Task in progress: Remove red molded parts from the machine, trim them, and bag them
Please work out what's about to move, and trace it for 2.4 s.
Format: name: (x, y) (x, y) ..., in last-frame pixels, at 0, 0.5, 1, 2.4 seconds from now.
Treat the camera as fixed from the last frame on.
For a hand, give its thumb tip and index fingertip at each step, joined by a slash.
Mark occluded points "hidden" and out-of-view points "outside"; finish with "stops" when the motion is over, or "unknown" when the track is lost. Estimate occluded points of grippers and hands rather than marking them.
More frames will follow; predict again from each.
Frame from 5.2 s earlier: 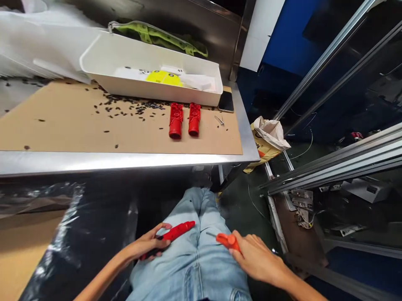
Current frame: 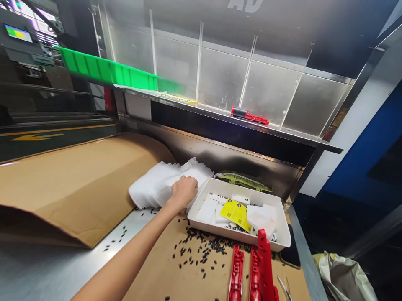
red molded housing with black grip: hidden hidden (277, 267) outside
white foam bag: (193, 176) (219, 190) (254, 220) outside
left hand: (200, 185)/(198, 183) (221, 203)/(223, 202) (259, 223)/(254, 220) outside/(216, 297)

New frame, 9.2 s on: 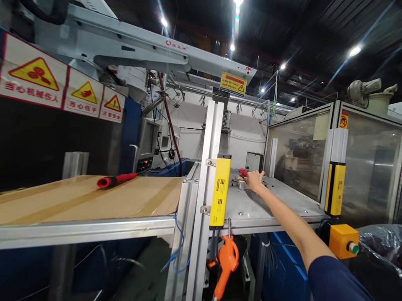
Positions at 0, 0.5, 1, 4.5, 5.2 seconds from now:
left hand: (224, 235)/(229, 231) (230, 234)/(230, 242) (228, 235)/(232, 241) unknown

